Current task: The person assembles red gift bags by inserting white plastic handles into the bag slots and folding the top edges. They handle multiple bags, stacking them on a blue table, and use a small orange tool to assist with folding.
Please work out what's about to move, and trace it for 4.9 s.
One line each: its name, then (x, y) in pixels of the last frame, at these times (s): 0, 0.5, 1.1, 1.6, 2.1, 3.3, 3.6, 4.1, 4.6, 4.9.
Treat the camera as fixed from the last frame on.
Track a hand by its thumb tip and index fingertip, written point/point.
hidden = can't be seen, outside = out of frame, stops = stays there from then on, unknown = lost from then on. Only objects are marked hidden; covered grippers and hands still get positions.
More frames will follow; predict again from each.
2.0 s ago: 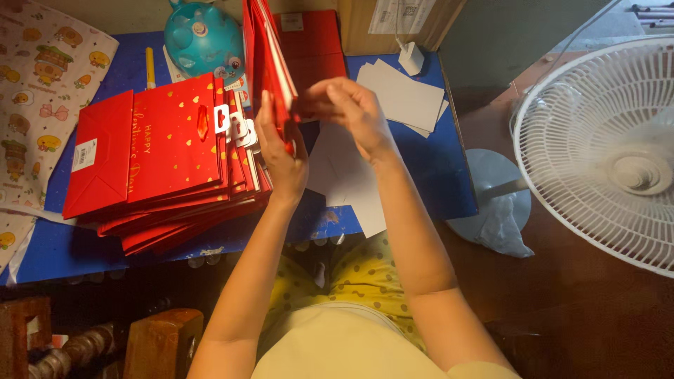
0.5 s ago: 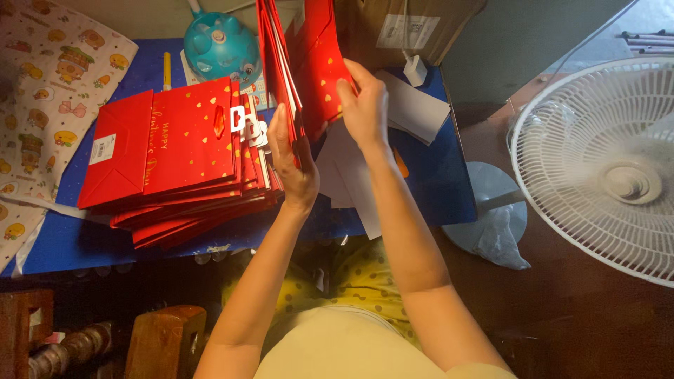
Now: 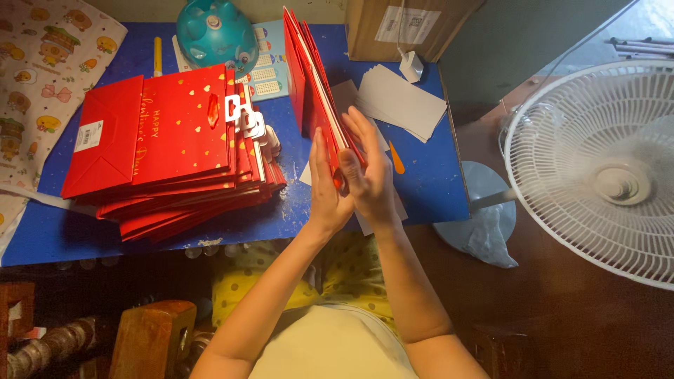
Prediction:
left hand: (363, 177)/(322, 134) (361, 178)/(320, 115) (331, 198)/(317, 129) (328, 185)/(316, 179) (327, 198)/(323, 192) (308, 162)/(299, 158) (315, 152)/(291, 142) (333, 183)/(305, 137) (315, 173)/(308, 140) (313, 172)/(305, 146)
right hand: (340, 152)/(355, 114) (329, 149)/(360, 93) (322, 174)/(318, 131) (326, 173)/(322, 129) (324, 170)/(321, 127) (319, 167)/(318, 130) (318, 167)/(318, 133) (314, 168)/(322, 100) (340, 162)/(335, 133) (334, 166)/(333, 145)

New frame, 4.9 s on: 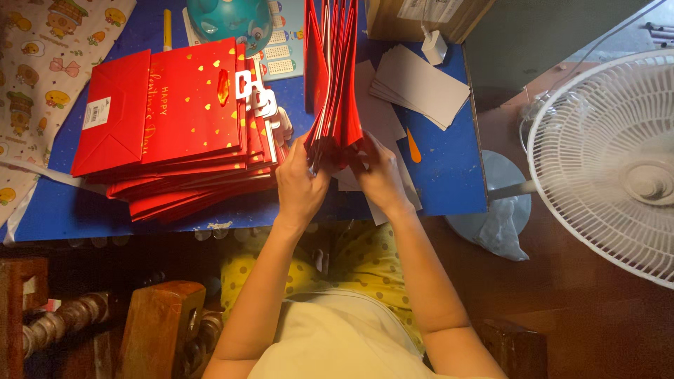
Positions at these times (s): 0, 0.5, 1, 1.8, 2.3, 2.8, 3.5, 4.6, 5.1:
small bundle of red gift bags: (334, 79) (340, 85) (336, 83) (414, 101) (423, 129) (433, 119) (419, 129) stops
large stack of red gift bags: (179, 132) (179, 132) (179, 132) (179, 132) (179, 132) (179, 132) (179, 132) (196, 129) (225, 130)
red gift bag: (158, 107) (158, 107) (158, 107) (158, 107) (158, 107) (158, 107) (158, 107) (172, 110) (214, 114)
left hand: (326, 158)/(318, 130) (326, 159)/(319, 137) (330, 168)/(321, 137) (386, 197)/(395, 160) (377, 192)/(377, 161) (387, 180)/(368, 134) (290, 147)/(283, 120) (163, 125)/(81, 86) (203, 147)/(122, 101)
right hand: (347, 151)/(348, 129) (351, 147)/(349, 137) (349, 152)/(358, 130) (451, 155)/(446, 157) (467, 162)/(477, 147) (474, 162)/(484, 148) (379, 161)/(377, 144) (241, 134)/(272, 74) (278, 132)/(297, 96)

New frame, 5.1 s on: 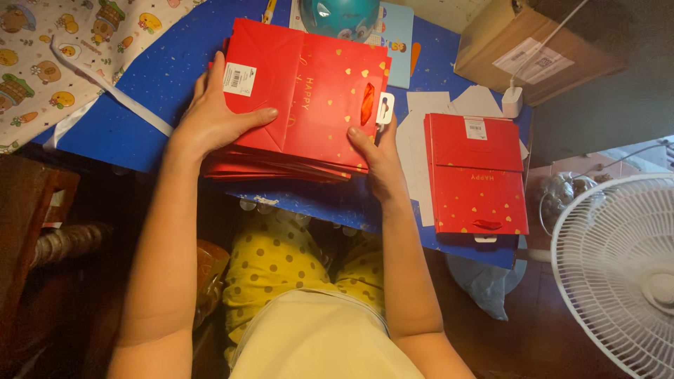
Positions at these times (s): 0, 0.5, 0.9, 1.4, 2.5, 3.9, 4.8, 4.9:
large stack of red gift bags: (298, 111) (335, 120) (361, 133) (354, 133) stops
red gift bag: (300, 93) (342, 106) (372, 120) stops
clear round sticker: hidden hidden hidden (389, 237) (370, 123) stops
left hand: (274, 119)/(211, 48) (311, 131)/(256, 65) (347, 144)/(368, 97) (352, 132)/(367, 116) (356, 142)/(345, 97) (358, 143)/(365, 109) (362, 152)/(368, 129) (362, 149)/(359, 131)
right hand: (352, 130)/(375, 102) (396, 145)/(404, 122) (418, 172)/(448, 143) (396, 235)/(399, 232) (390, 117)/(377, 127) (379, 119)/(378, 129) (386, 119)/(385, 126) (386, 120)/(385, 125)

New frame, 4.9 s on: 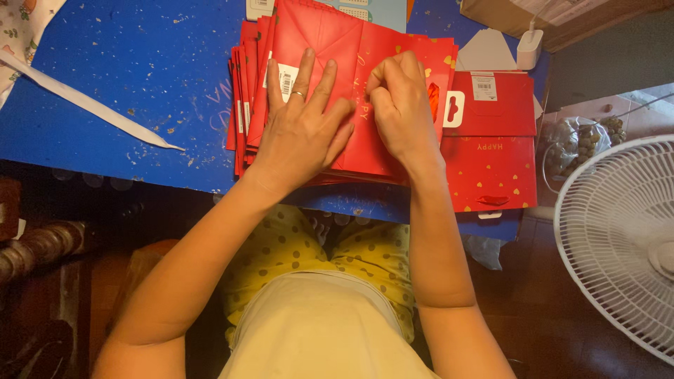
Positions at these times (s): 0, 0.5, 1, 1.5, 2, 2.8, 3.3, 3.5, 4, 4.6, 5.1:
red gift bag: (356, 95) (356, 95) (356, 95) (349, 89) (428, 82) (494, 135) stops
clear round sticker: hidden hidden hidden hidden hidden hidden hidden hidden (357, 216) (357, 216) (360, 168)
left hand: (351, 124)/(346, 101) (349, 120)/(345, 81) (342, 121)/(351, 78) (342, 118)/(338, 59) (387, 152)/(415, 110) (425, 161)/(454, 115) (339, 106)/(341, 77) (339, 108)/(347, 83) (338, 111)/(347, 86) (341, 111)/(350, 82) (341, 113)/(339, 82)
right hand: (378, 87)/(377, 93) (416, 100)/(419, 88) (427, 118)/(485, 93) (412, 126)/(422, 112) (518, 167)/(507, 154) (513, 208)/(565, 209) (414, 190)/(424, 188) (374, 203)/(378, 200) (370, 224)/(366, 223) (365, 220)/(365, 225) (401, 177)/(405, 168)

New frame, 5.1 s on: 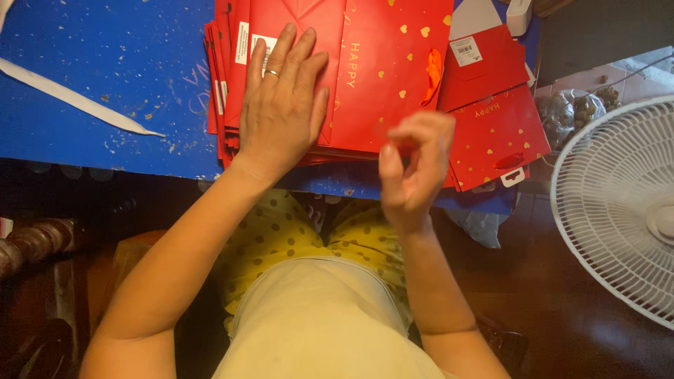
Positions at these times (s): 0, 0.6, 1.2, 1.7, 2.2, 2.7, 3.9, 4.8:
clear round sticker: (349, 148) (348, 66) (347, 67) (343, 76) (344, 75) (346, 74) (332, 76) (336, 71)
left hand: (325, 89)/(320, 56) (330, 95)/(321, 58) (329, 95)/(331, 62) (331, 99)/(335, 65) (330, 103)/(336, 65) (329, 105)/(343, 67) (331, 104)/(320, 75) (327, 101)/(319, 71)
right hand: (389, 151)/(393, 142) (368, 62)/(355, 76) (354, 64)/(358, 72) (353, 66)/(357, 72) (367, 67)/(363, 70) (370, 71)/(361, 68) (360, 91)/(335, 73) (429, 94)/(442, 71)

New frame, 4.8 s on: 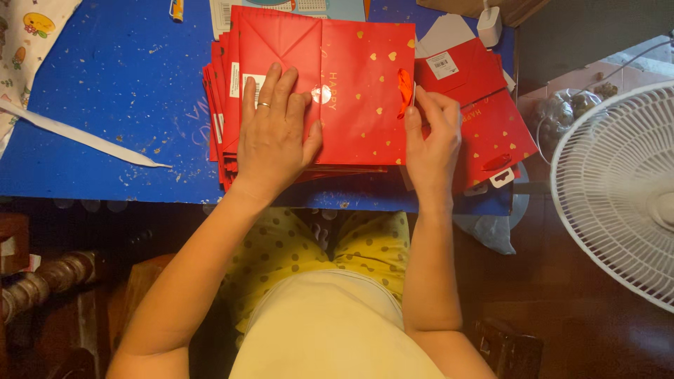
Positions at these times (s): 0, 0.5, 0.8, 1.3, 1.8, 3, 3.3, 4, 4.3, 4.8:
red gift bag: (324, 91) (329, 90) (404, 78) (487, 113) (477, 112) stops
left hand: (316, 122)/(305, 96) (314, 124)/(311, 105) (316, 116)/(315, 101) (312, 118)/(306, 90) (306, 115)/(281, 74) (266, 110)/(261, 70) (275, 100)/(269, 90) (294, 114)/(281, 95) stops
right hand: (410, 107)/(419, 85) (400, 120)/(406, 133) (465, 139)/(453, 161) (503, 174)/(515, 169) (390, 155)/(396, 144) (294, 80)/(292, 81) (300, 86)/(298, 86) (309, 95)/(306, 97) (309, 96)/(306, 97) (310, 85)/(301, 91)

